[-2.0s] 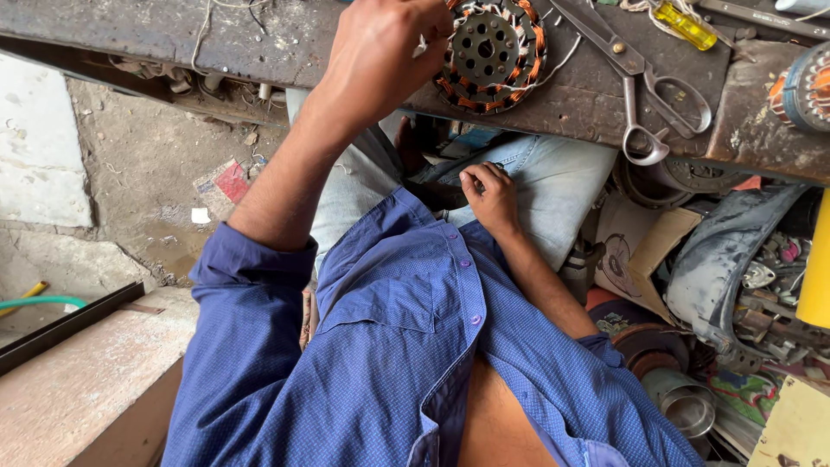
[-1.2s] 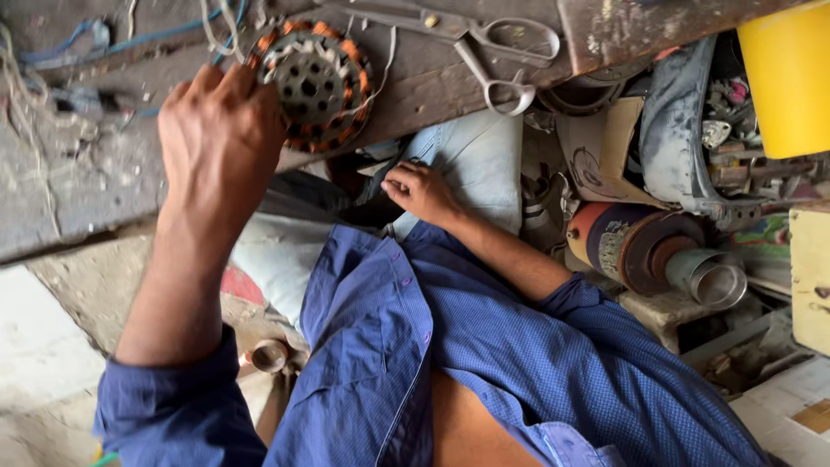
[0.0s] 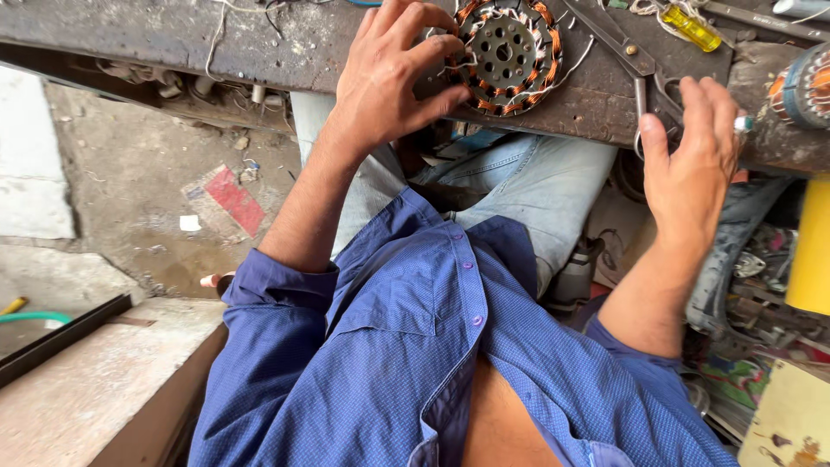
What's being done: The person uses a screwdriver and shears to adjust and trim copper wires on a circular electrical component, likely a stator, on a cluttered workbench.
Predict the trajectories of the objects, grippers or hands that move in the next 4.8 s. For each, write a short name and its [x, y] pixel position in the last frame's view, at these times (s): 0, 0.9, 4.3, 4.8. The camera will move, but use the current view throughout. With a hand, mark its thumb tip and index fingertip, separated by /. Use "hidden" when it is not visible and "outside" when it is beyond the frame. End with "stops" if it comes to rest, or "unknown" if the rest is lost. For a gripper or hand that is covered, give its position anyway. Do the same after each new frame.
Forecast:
large metal shears: [633, 54] [652, 106] [509, 158] [515, 150]
left hand: [455, 88]/[449, 42] [450, 67]/[450, 51] unknown
right hand: [653, 129]/[680, 98] [608, 175]/[630, 176] [565, 227]/[514, 223] [542, 228]/[514, 202]

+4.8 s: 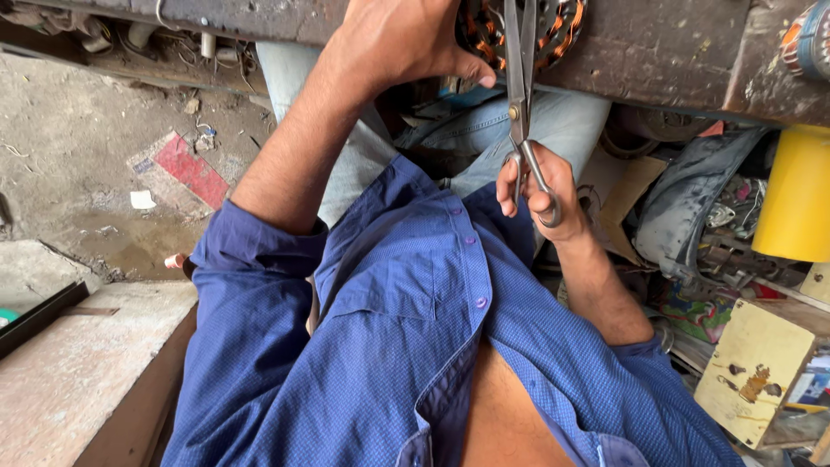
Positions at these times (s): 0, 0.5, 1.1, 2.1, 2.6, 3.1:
large metal shears: [517, 113] [791, 130] outside [615, 92] [558, 113] [555, 118]
right hand: [551, 201]/[514, 170] [744, 229]/[687, 145] [773, 128]/[712, 43] [666, 190]/[577, 157] [657, 181]/[571, 189] [651, 186]/[578, 193]

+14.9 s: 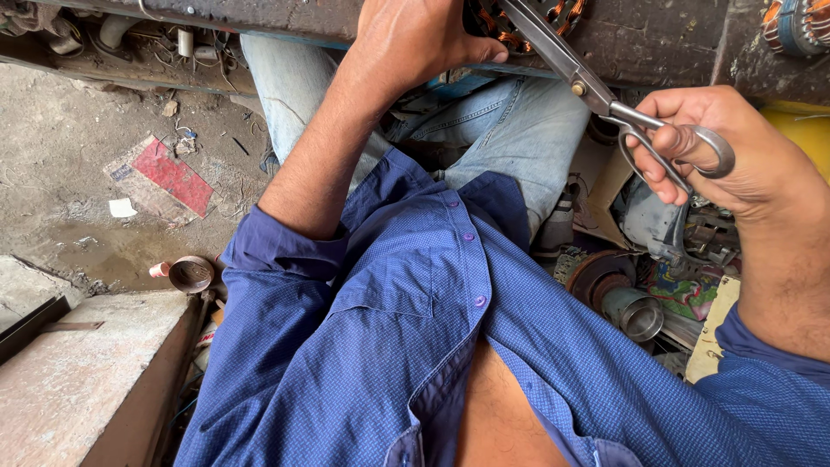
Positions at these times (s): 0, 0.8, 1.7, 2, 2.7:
large metal shears: [584, 90] [540, 93] [510, 118] [515, 117] [590, 128]
right hand: [659, 138]/[634, 144] [606, 158]/[557, 148] [581, 190]/[505, 172] [581, 192]/[509, 169] [598, 200]/[617, 164]

